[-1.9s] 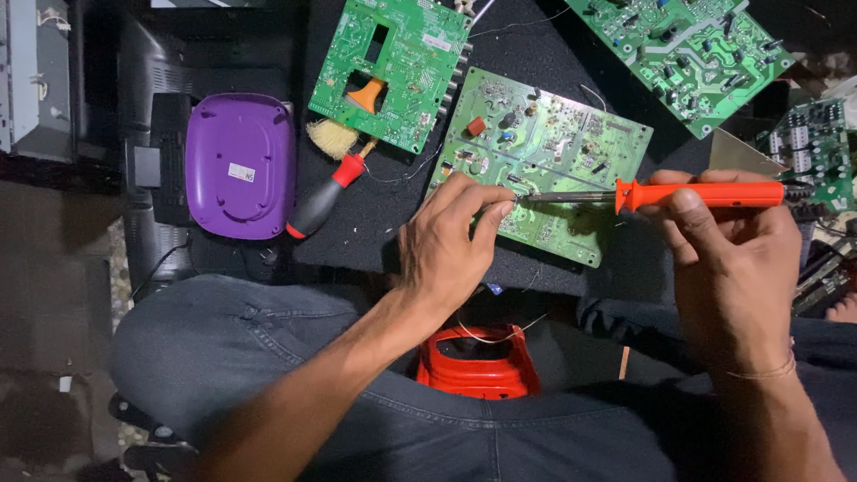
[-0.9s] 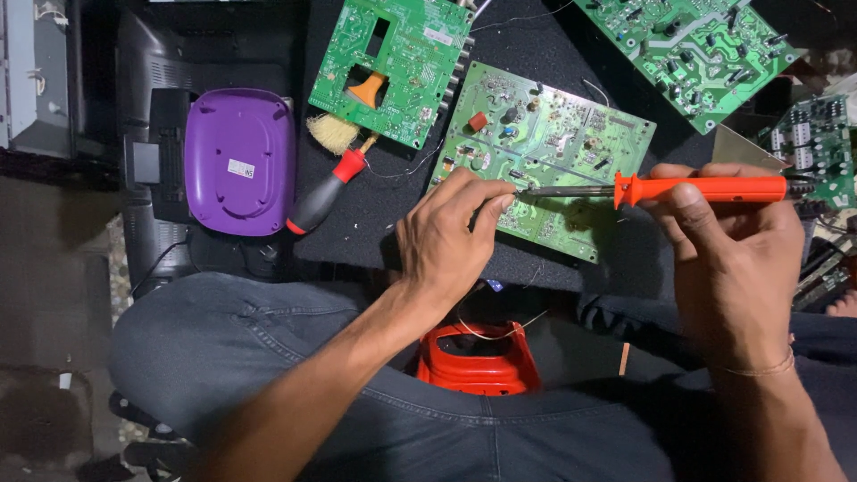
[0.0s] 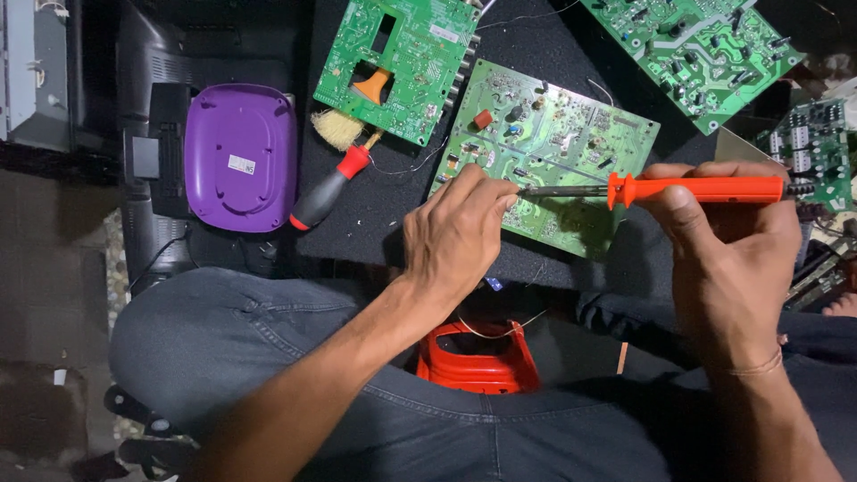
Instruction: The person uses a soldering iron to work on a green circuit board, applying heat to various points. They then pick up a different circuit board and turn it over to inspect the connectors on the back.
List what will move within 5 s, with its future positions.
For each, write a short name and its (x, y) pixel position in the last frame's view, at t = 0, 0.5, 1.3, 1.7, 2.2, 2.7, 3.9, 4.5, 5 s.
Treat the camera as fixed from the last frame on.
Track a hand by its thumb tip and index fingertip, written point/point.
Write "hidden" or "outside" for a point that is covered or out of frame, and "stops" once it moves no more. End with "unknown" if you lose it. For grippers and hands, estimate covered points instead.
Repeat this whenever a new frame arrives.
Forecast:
orange soldering iron: (651, 190) (670, 186) (650, 189) (653, 190) (679, 184) (681, 185) (679, 183) (720, 177) (723, 182)
left hand: (509, 197)/(509, 194) (502, 193)/(511, 197) (508, 193)/(511, 195) (508, 194)/(512, 195) (513, 191)/(510, 192) (515, 191)/(512, 192) (500, 191)/(509, 191) (523, 186)/(522, 191) (523, 188)/(524, 189)
right hand: (671, 187)/(702, 174) (693, 186)/(721, 169) (664, 187)/(709, 174) (668, 185)/(703, 172) (700, 177)/(731, 165) (700, 179)/(730, 171) (697, 180)/(729, 166) (743, 169)/(789, 164) (743, 178)/(781, 167)

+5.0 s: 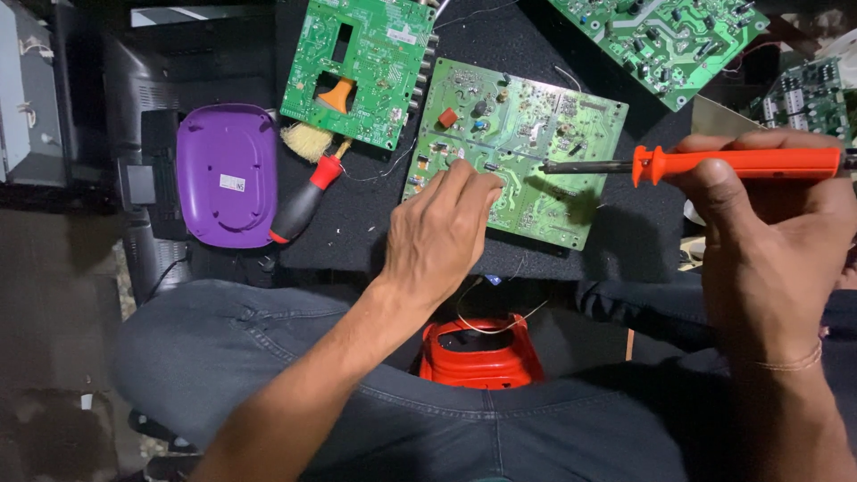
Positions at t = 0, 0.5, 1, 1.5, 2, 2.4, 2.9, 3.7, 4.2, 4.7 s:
orange soldering iron: (684, 165) (675, 167) (674, 166) (671, 166) (701, 167) (662, 178) (625, 185) (604, 192) (594, 194) (605, 195)
left hand: (491, 188)/(493, 188) (499, 193)/(505, 193) (492, 190)/(503, 193) (488, 189)/(503, 193) (496, 186)/(500, 189) (481, 187)/(482, 185) (476, 199)/(481, 200) stops
right hand: (701, 160)/(741, 145) (691, 163)/(730, 144) (695, 162)/(728, 141) (689, 161)/(724, 144) (724, 157)/(760, 147) (682, 170)/(713, 155) (634, 178)/(672, 161) (605, 188)/(644, 169) (583, 194)/(629, 174) (593, 192)/(636, 170)

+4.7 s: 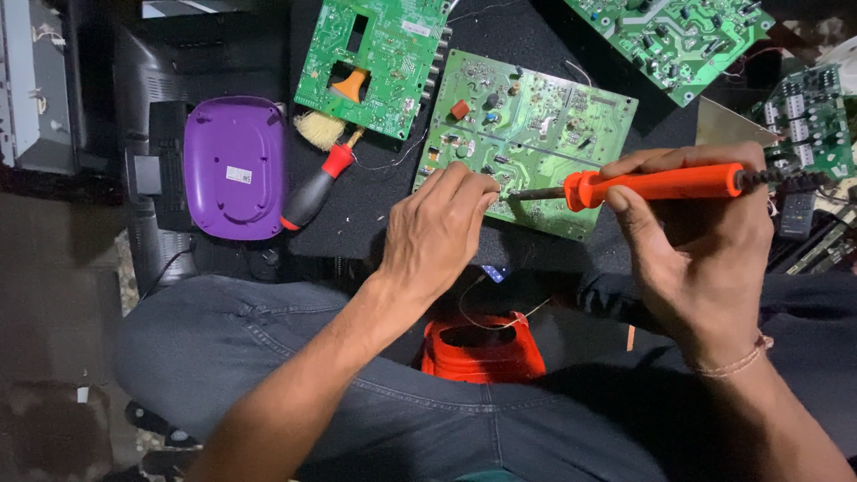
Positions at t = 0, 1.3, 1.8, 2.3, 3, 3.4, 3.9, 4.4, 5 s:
orange soldering iron: (620, 187) (624, 170) (634, 167) (629, 168) (631, 169) (668, 156) (663, 154) (649, 152) (565, 186)
left hand: (489, 195)/(489, 195) (487, 187)/(486, 183) (474, 178)/(477, 175) (486, 181)/(485, 183) (469, 180)/(484, 185) (490, 183)/(488, 178) (450, 141)/(454, 138) (450, 154)/(455, 137) (438, 187)/(436, 178)
right hand: (608, 184)/(651, 163) (628, 167)/(678, 153) (640, 162)/(691, 147) (635, 163)/(686, 146) (630, 163)/(680, 148) (677, 148)/(731, 134) (676, 142)/(721, 129) (663, 143)/(710, 125) (566, 188)/(608, 160)

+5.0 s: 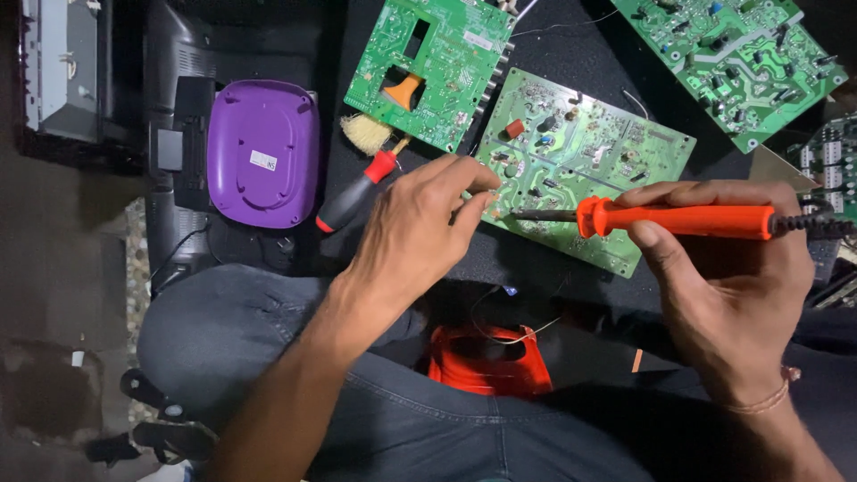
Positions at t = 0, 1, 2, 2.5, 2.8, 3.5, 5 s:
orange soldering iron: (632, 218) (616, 213) (604, 213) (590, 212) (587, 210) (578, 211) (600, 211)
left hand: (488, 199)/(488, 191) (477, 218)/(484, 209) (478, 218)/(481, 207) (476, 214)/(480, 206) (474, 213)/(476, 207) (477, 221)/(474, 205) (493, 225)/(486, 211)
right hand: (632, 220)/(685, 198) (618, 218)/(667, 194) (601, 216)/(653, 198) (585, 215)/(641, 191) (580, 215)/(633, 189) (567, 218)/(612, 189) (596, 212)/(640, 187)

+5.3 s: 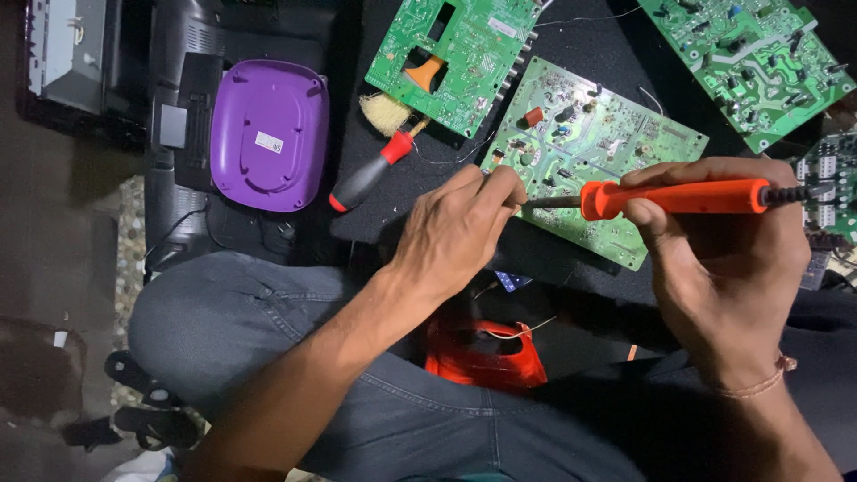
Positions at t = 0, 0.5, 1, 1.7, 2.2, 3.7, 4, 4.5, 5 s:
orange soldering iron: (635, 199) (631, 198) (634, 197) (642, 193) (635, 193) (641, 192) (640, 192) (691, 167) (670, 122)
left hand: (500, 206)/(509, 203) (489, 199)/(515, 205) (485, 197)/(514, 205) (493, 198)/(514, 204) (484, 195)/(515, 202) (509, 207)/(519, 201) (502, 202)/(512, 201) (513, 206)/(515, 199) (512, 203)/(515, 201)
right hand: (628, 204)/(683, 178) (626, 202)/(677, 176) (631, 200)/(679, 173) (638, 190)/(687, 170) (628, 198)/(680, 168) (636, 196)/(690, 170) (633, 193)/(679, 169) (700, 153)/(743, 143) (684, 116)/(737, 96)

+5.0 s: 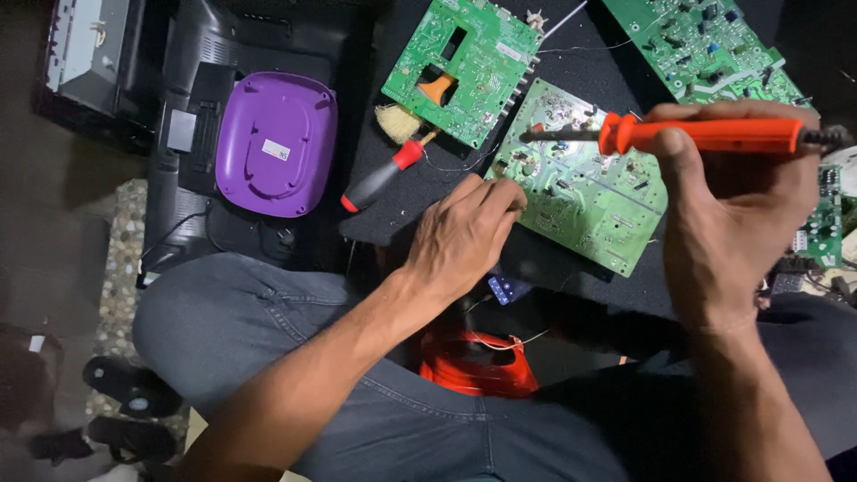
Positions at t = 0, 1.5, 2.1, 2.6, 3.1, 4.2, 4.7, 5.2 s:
orange soldering iron: (655, 135) (582, 112) (574, 113) (571, 112) (574, 102) (574, 99) (588, 93) (605, 90)
right hand: (667, 130)/(711, 114) (575, 114)/(613, 90) (569, 115)/(603, 95) (563, 111)/(602, 93) (571, 94)/(599, 83) (571, 88)/(608, 79) (591, 83)/(629, 76) (621, 80)/(647, 76)

